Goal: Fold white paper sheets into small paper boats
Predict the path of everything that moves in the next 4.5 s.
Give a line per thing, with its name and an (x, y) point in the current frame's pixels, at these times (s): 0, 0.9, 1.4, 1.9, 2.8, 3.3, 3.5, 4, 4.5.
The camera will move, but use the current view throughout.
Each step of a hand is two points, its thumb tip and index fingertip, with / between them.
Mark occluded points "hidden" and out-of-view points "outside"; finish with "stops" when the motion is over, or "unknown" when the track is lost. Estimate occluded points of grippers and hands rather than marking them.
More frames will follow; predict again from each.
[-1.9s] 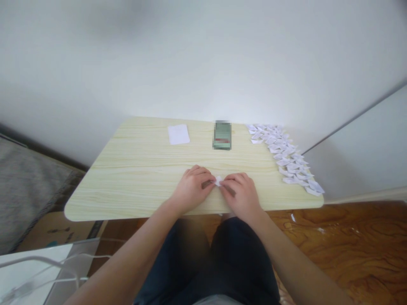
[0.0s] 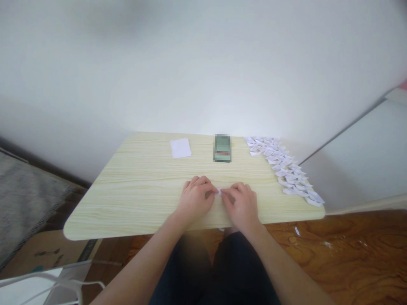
small folded white paper boat: (219, 191) (218, 187) (214, 163) (210, 152) (213, 154) stops
left hand: (212, 192)/(217, 194) (215, 188)/(218, 188) (209, 165)/(212, 165) (207, 155)/(209, 155) (211, 157)/(212, 157) stops
right hand: (224, 194)/(222, 192) (222, 188)/(219, 188) (217, 162)/(215, 163) (213, 150)/(211, 151) (216, 151)/(214, 151) (216, 154)/(215, 152) stops

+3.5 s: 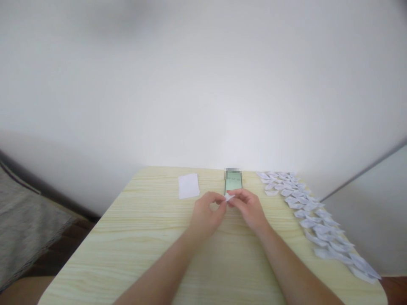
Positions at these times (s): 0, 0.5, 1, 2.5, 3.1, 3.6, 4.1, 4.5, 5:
small folded white paper boat: (228, 197) (229, 197) (230, 199) (225, 203) (225, 208) (226, 207) (226, 210) (226, 201) (228, 201)
left hand: (223, 203)/(225, 201) (224, 204)/(226, 202) (227, 204)/(227, 203) (224, 205)/(225, 206) (221, 212)/(225, 213) (221, 210)/(226, 211) (221, 208)/(226, 210) (220, 199)/(222, 199) (225, 201)/(227, 201)
right hand: (230, 200)/(229, 195) (231, 201)/(229, 195) (232, 201)/(232, 196) (226, 205)/(227, 207) (227, 211)/(226, 213) (228, 209)/(228, 212) (228, 207)/(229, 209) (232, 200)/(235, 201) (228, 200)/(228, 196)

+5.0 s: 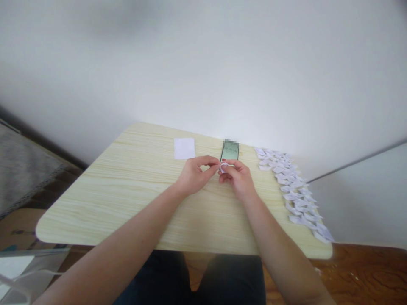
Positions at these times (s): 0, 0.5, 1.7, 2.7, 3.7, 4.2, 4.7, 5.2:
small folded white paper boat: (223, 167) (219, 168) (219, 168) (220, 173) (274, 171) hidden hidden hidden
left hand: (220, 166)/(222, 167) (219, 166)/(214, 167) (218, 167)/(218, 172) (217, 169)/(218, 170) (184, 158)/(183, 149) (182, 155)/(182, 154) (182, 149)/(180, 140) (178, 146)/(179, 138)
right hand: (222, 166)/(223, 163) (220, 170)/(219, 165) (219, 168)/(222, 172) (226, 173)/(222, 172) (275, 171)/(274, 172) (235, 177)/(233, 178) (193, 169)/(198, 161) (186, 159)/(193, 155)

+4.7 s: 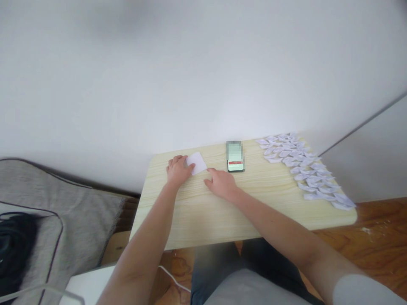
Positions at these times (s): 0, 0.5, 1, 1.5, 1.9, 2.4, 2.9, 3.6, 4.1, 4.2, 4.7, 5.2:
white square paper sheet: hidden (194, 163) (194, 163) (194, 162) (194, 163) (198, 167) (197, 173) (198, 175) (206, 163) (209, 158) (220, 134) (229, 118)
thin stack of white paper squares: (196, 164) (194, 168) (194, 165) (194, 164) (194, 165) (197, 167) (196, 173) (183, 164) (188, 167) (190, 167) hidden hidden
left hand: (193, 165)/(189, 157) (189, 164)/(187, 157) (188, 161)/(187, 156) (190, 158)/(186, 154) (187, 158)/(185, 156) (189, 160)/(188, 163) (185, 164)/(188, 169) (187, 171)/(187, 174) (181, 161)/(176, 158) (181, 151)/(178, 148) (205, 131)/(210, 129) (215, 131)/(216, 116)
right hand: (206, 180)/(208, 171) (198, 173)/(203, 166) (198, 172)/(203, 168) (198, 172)/(203, 168) (198, 173)/(202, 166) (205, 160)/(206, 164) (206, 167)/(205, 169) (204, 170)/(206, 171) (213, 161)/(216, 162) (215, 154)/(218, 153) (234, 118)/(230, 115) (236, 113)/(233, 121)

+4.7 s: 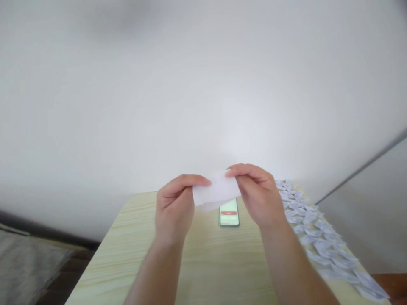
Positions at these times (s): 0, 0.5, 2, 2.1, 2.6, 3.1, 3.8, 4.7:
white square paper sheet: (216, 190) (228, 170) (223, 182) (223, 182) (225, 190) (221, 182) (222, 187) (223, 190)
left hand: (199, 184)/(205, 183) (211, 185)/(214, 169) (210, 179)/(210, 184) (210, 178)/(209, 184) (213, 182)/(214, 186) (204, 176)/(210, 184) (210, 176)/(211, 190) (211, 178)/(210, 191)
right hand: (233, 173)/(229, 170) (236, 166)/(232, 174) (230, 172)/(220, 175) (230, 171)/(222, 177) (227, 175)/(223, 188) (228, 175)/(230, 193) (223, 178)/(221, 184) (222, 176)/(223, 186)

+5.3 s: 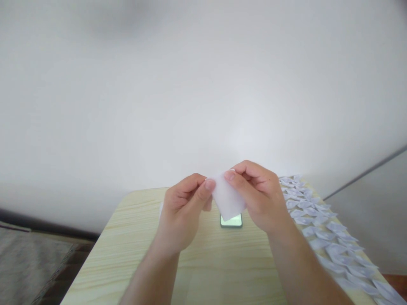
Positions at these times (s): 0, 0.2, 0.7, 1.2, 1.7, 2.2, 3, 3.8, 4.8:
white square paper sheet: (227, 197) (229, 190) (231, 180) (222, 185) (219, 192) (219, 183) (220, 192) (219, 182) (218, 182)
left hand: (213, 181)/(210, 204) (227, 186)/(224, 208) (228, 185)/(222, 205) (216, 183)/(213, 194) (205, 185)/(208, 187) (209, 184)/(203, 175) (203, 184)/(206, 185) (213, 181)/(211, 183) (211, 177)/(218, 181)
right hand: (229, 172)/(230, 185) (231, 169)/(234, 183) (231, 167)/(231, 173) (223, 180)/(222, 181) (231, 187)/(217, 189) (224, 183)/(220, 176) (234, 180)/(222, 184) (226, 175)/(221, 177) (223, 178)/(220, 174)

